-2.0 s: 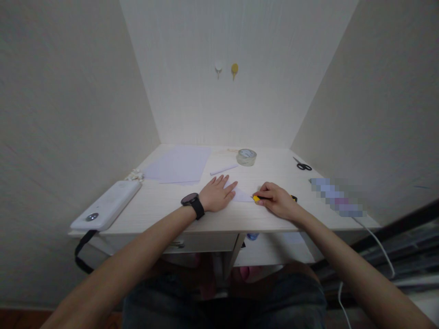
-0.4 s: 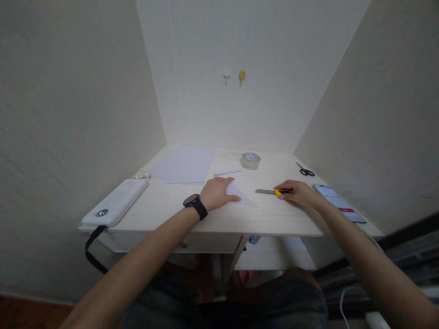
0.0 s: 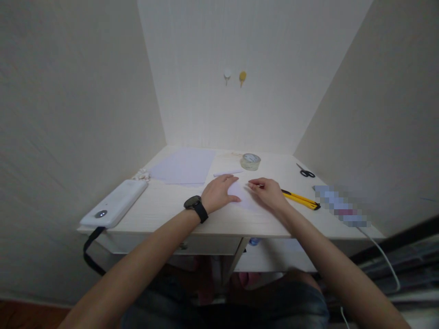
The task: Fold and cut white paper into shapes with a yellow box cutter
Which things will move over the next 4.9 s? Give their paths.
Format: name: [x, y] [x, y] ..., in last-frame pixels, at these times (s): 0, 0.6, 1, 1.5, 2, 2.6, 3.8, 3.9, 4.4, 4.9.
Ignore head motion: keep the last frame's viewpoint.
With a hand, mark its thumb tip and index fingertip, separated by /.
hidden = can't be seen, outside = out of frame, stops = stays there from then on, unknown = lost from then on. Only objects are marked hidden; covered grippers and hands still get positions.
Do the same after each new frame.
folded white paper triangle: [240, 192] [241, 176] [237, 172] [238, 175] [239, 180] [244, 174] [245, 197] [246, 199] [245, 209] [239, 209]
left hand: [241, 199]/[239, 179] [234, 180]/[230, 166] [233, 180]/[235, 166] [236, 179]/[234, 179] [233, 181]/[231, 181] [230, 174]/[226, 172] [232, 180]/[229, 183] [236, 187]/[232, 185] [232, 181]/[235, 186] [235, 197]/[235, 198]
right hand: [251, 184]/[249, 183] [246, 171]/[248, 178] [243, 178]/[240, 178] [242, 178]/[240, 180] [247, 176]/[245, 177] [261, 176]/[267, 175] [267, 194]/[264, 194] [260, 191]/[259, 192] [247, 204]/[249, 205] [242, 200]/[242, 202]

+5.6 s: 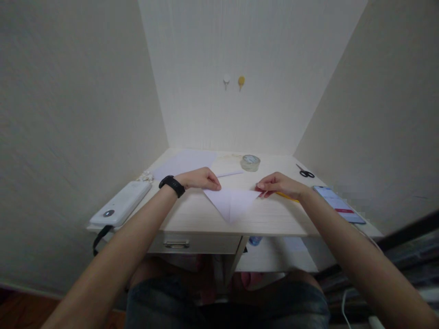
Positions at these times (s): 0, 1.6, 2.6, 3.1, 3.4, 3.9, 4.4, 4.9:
yellow box cutter: [292, 198] [292, 198] [281, 199] [278, 203] [279, 203] [281, 205] [279, 208] [278, 211]
folded white paper triangle: [231, 203] [236, 198] [242, 200] [241, 199] [244, 201] [241, 201] stops
right hand: [259, 189]/[255, 192] [266, 204]/[261, 200] [273, 203]/[268, 199] [271, 208]/[265, 203] [270, 208]/[265, 204] [271, 209]/[265, 204] [271, 212]/[265, 206] [266, 212]/[263, 206]

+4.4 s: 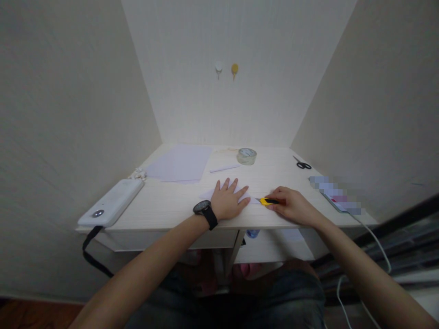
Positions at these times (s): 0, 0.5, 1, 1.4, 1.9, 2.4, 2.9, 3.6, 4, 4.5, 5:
yellow box cutter: [276, 202] [275, 204] [275, 203] [275, 204] [275, 204] [272, 202] [272, 201] [280, 204] [287, 194] stops
folded white paper triangle: [236, 196] [234, 196] [234, 196] [236, 196] [236, 197] [236, 197] [236, 197] [237, 197] [238, 197] [240, 191] [229, 191]
left hand: [250, 199]/[248, 187] [251, 201]/[248, 187] [249, 199]/[247, 185] [240, 197]/[240, 185] unknown
right hand: [268, 205]/[262, 199] [262, 205]/[259, 200] [257, 202]/[259, 200] [257, 203]/[258, 201] [260, 205]/[257, 201] [259, 205]/[256, 201] [260, 205]/[256, 201] [271, 210]/[267, 204] [275, 196]/[273, 193] stops

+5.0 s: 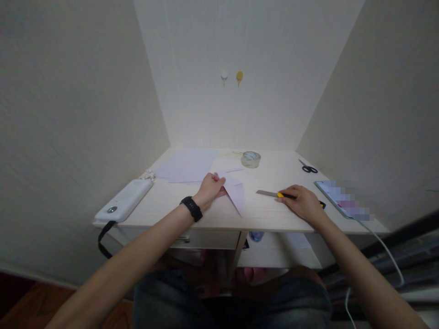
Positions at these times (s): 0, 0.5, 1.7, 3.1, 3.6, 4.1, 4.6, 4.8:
yellow box cutter: [291, 197] [281, 197] [270, 198] [263, 201] stops
left hand: [224, 179]/[218, 179] [235, 185]/[242, 178] [241, 192]/[237, 181] [244, 194]/[229, 179] [241, 193]/[229, 179] [233, 191]/[233, 181] unknown
right hand: [279, 196]/[279, 194] [269, 195]/[269, 194] [259, 198]/[255, 195] [254, 201]/[248, 198] [254, 203]/[244, 198] [257, 204]/[242, 201] [253, 203]/[245, 196] [251, 203]/[247, 199]

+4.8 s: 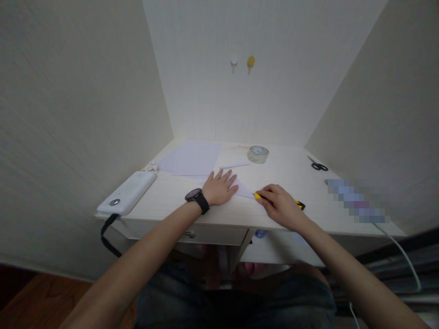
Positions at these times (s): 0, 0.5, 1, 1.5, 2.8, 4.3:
yellow box cutter: [271, 198] [271, 199] [272, 199] [271, 198] [295, 182] [296, 181]
right hand: [260, 199]/[254, 195] [260, 199]/[254, 196] [260, 200]/[253, 196] [262, 199]/[254, 196] [285, 177]/[289, 181] [240, 175]/[240, 170]

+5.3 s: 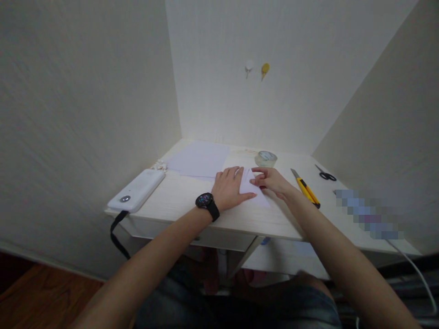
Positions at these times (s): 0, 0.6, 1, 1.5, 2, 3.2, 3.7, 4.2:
yellow box cutter: [305, 189] [305, 189] [305, 189] [305, 189] [305, 189] [306, 187] [310, 177] [283, 179]
folded white paper triangle: [248, 187] [254, 169] [253, 165] [248, 171] [244, 174] [249, 183] [253, 188] [253, 188]
left hand: [255, 193]/[244, 170] [244, 150]/[253, 166] [243, 161]/[246, 161] [245, 175]/[248, 163] [237, 155]/[246, 162] [251, 185]/[247, 177] [245, 171]/[237, 162] [255, 179]/[253, 180]
right hand: [250, 182]/[250, 172] [261, 172]/[256, 168] [245, 187]/[242, 181] [261, 171]/[267, 158] [256, 175]/[251, 177] [297, 182]/[309, 183] [305, 182]/[313, 181] [289, 185]/[287, 175]

